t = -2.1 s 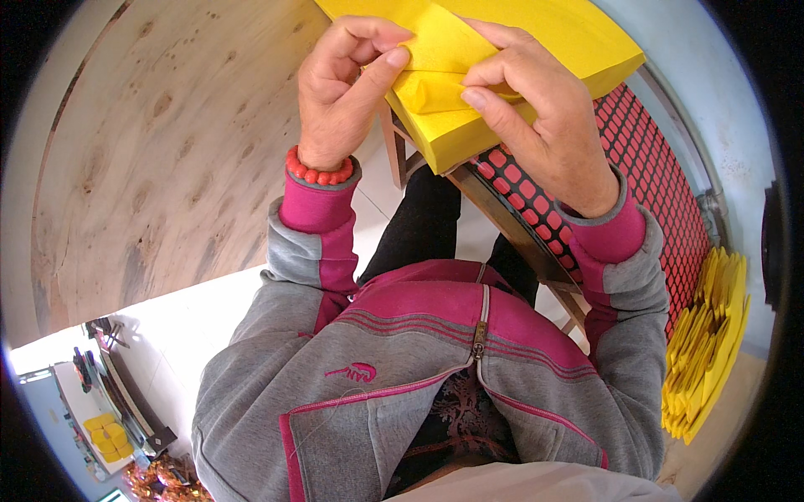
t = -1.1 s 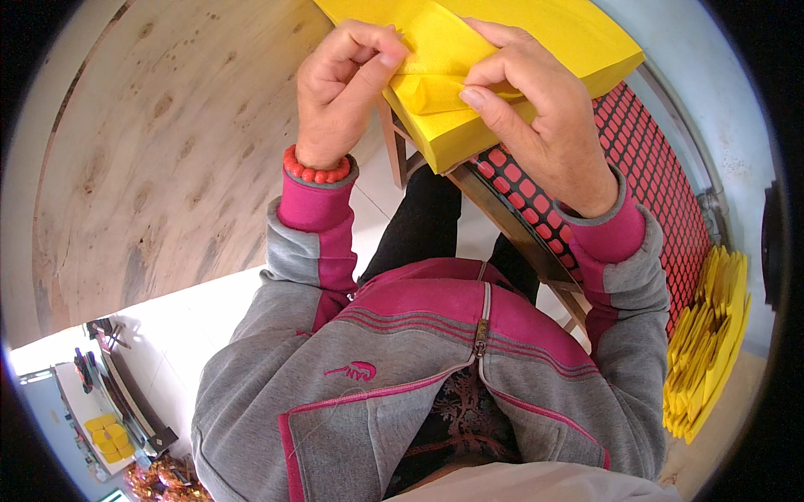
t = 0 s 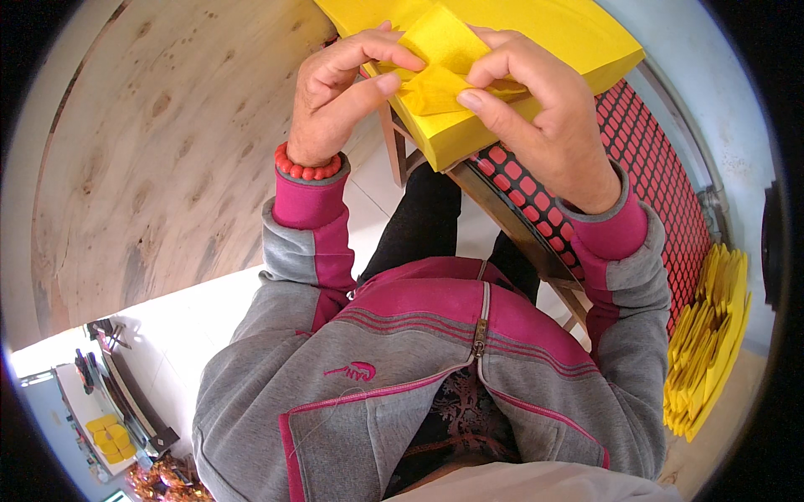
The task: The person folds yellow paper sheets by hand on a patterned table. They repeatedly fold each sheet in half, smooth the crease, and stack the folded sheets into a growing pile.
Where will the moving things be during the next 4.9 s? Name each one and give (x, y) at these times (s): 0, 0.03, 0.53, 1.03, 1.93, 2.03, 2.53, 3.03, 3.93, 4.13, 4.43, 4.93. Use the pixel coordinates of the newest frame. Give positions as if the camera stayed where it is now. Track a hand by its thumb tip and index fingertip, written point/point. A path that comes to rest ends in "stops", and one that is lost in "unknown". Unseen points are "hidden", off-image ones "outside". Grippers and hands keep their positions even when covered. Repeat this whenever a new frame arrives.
bunch of yellow paper sheets: (450, 50) (450, 50) (447, 46) (412, 95) (472, 39) (474, 38) (470, 39) (468, 41) (443, 49) stops
left hand: (388, 83)/(409, 67) (387, 84)/(409, 67) (408, 86)/(408, 74) (350, 46)/(391, 53) (408, 64)/(418, 68) (409, 64)/(418, 69) (405, 60)/(419, 66) (408, 61)/(419, 70) (405, 73)/(411, 73) (405, 63)/(408, 58) (401, 57)/(404, 45) (401, 68)/(414, 64)
right hand: (469, 101)/(480, 83) (469, 100)/(481, 83) (468, 99)/(483, 81) (531, 212)/(524, 191) (524, 208)/(540, 194) (526, 205)/(543, 191) (529, 204)/(544, 190) (503, 239)/(518, 222) (469, 90)/(481, 74) (472, 83)/(490, 60) (470, 88)/(479, 79) (463, 91)/(476, 74)

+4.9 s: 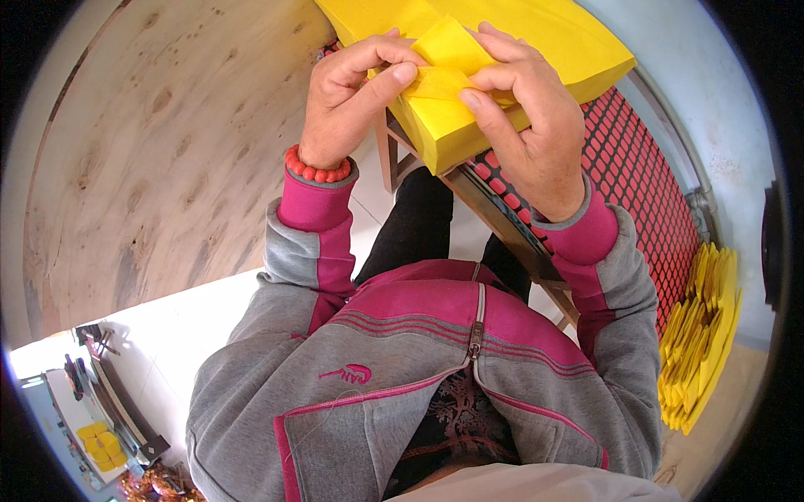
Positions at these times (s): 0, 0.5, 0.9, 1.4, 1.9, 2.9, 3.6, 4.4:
left hand: (406, 72)/(419, 69) (403, 58)/(406, 46) (417, 75)/(416, 58) (395, 66)/(411, 55) (411, 80)/(418, 72) (413, 83)/(416, 80) (403, 72)/(415, 70) (412, 72)/(413, 66)
right hand: (466, 96)/(480, 80) (475, 92)/(478, 82) (472, 95)/(488, 77) (464, 109)/(467, 95) (469, 107)/(478, 87) (467, 102)/(477, 88) (466, 108)/(476, 92) (465, 110)/(485, 85)

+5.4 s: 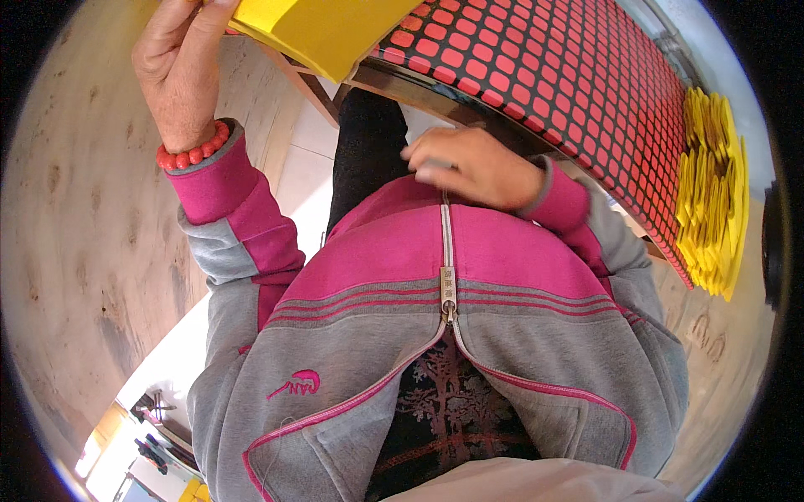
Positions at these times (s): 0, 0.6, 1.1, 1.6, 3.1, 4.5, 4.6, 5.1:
bunch of yellow paper sheets: (270, 8) outside outside outside outside stops
left hand: (211, 0)/outside (222, 1)/outside outside (232, 13)/outside outside outside outside (250, 0)/outside
right hand: (427, 171)/(425, 161) (461, 90)/(472, 74) (450, 182)/(452, 169) outside outside outside outside outside

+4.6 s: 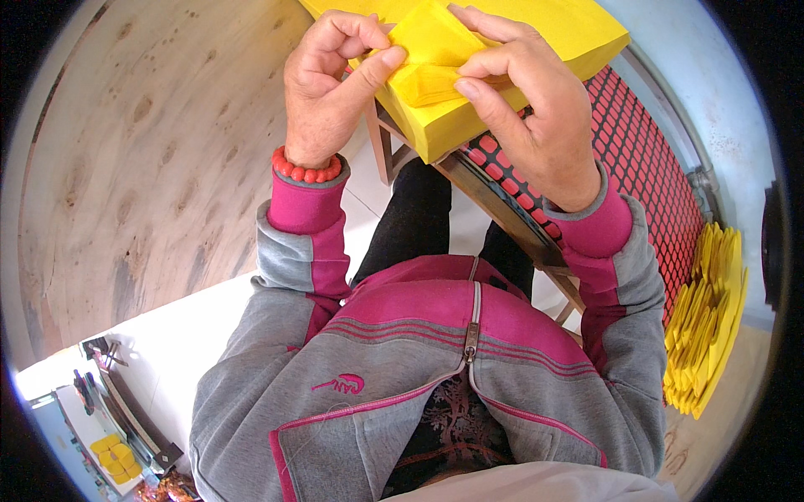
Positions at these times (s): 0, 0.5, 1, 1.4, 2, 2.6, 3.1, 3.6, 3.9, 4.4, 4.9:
bunch of yellow paper sheets: (437, 43) (441, 43) (437, 43) (437, 41) (437, 41) (436, 40) (390, 87) (404, 36) (412, 36) (427, 36) (443, 37)
left hand: (389, 58)/(388, 45) (397, 66)/(398, 59) (380, 62)/(382, 49) (371, 53)/(365, 44) (389, 74)/(399, 60) (392, 65)/(391, 56) (383, 29)/(368, 27) (361, 50)/(373, 47) (353, 47)/(377, 44) (370, 48)/(396, 46) (389, 62)/(417, 63)
right hand: (466, 86)/(475, 70) (468, 85)/(484, 64) (462, 85)/(472, 67) (461, 85)/(475, 72) (464, 83)/(474, 70) (474, 75)/(478, 54) (452, 265)/(454, 255) (511, 191)/(520, 187) (512, 190)/(525, 184) (536, 264)/(533, 257) (468, 116)/(475, 82)

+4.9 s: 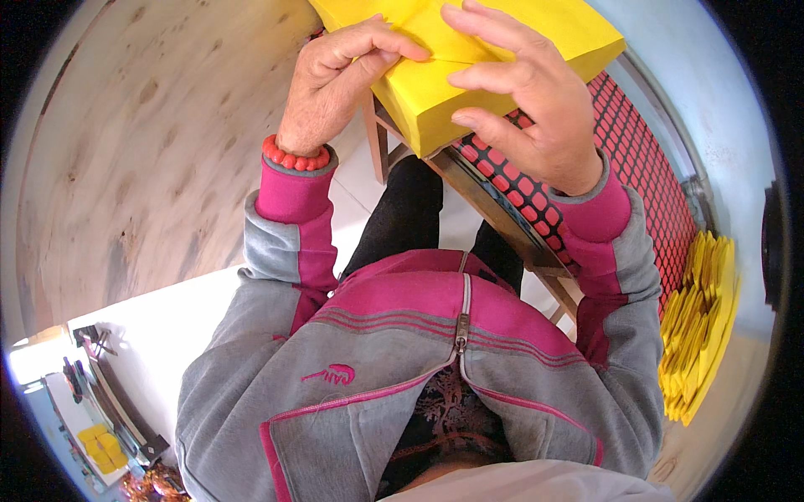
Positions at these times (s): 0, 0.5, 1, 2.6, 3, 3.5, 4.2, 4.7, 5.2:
left hand: (387, 58)/(414, 60) (366, 58)/(396, 58) (364, 78)/(394, 57) (362, 55)/(368, 47) (369, 70)/(380, 60) (367, 51)/(363, 38) (361, 70)/(383, 58) (381, 73)/(389, 62) (392, 72)/(398, 66)
right hand: (459, 109)/(466, 76) (453, 90)/(457, 71) (457, 82)/(471, 74) (455, 81)/(468, 71) (458, 83)/(469, 68) (455, 82)/(467, 69) (455, 81)/(468, 70) (460, 83)/(466, 70) (461, 80)/(467, 60)

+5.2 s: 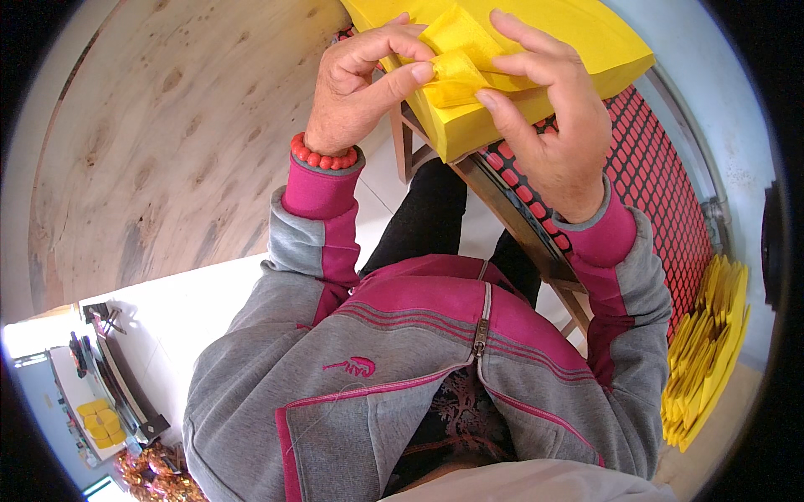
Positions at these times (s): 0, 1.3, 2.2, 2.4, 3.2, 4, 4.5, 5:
bunch of yellow paper sheets: (465, 48) (464, 42) (414, 63) (410, 61) hidden (487, 35) stops
left hand: (421, 75)/(427, 69) (424, 56)/(426, 58) (401, 30)/(398, 32) (396, 14)/(394, 9) (417, 24)/(407, 30) (432, 47)/(420, 48) (431, 46)/(419, 46) (429, 39)/(416, 38)
right hand: (491, 88)/(498, 68) (486, 95)/(482, 68) (545, 67)/(564, 39) (591, 121)/(619, 97) (519, 227)/(524, 213) (526, 202)/(541, 188) (527, 199)/(542, 186) (535, 264)/(538, 253)

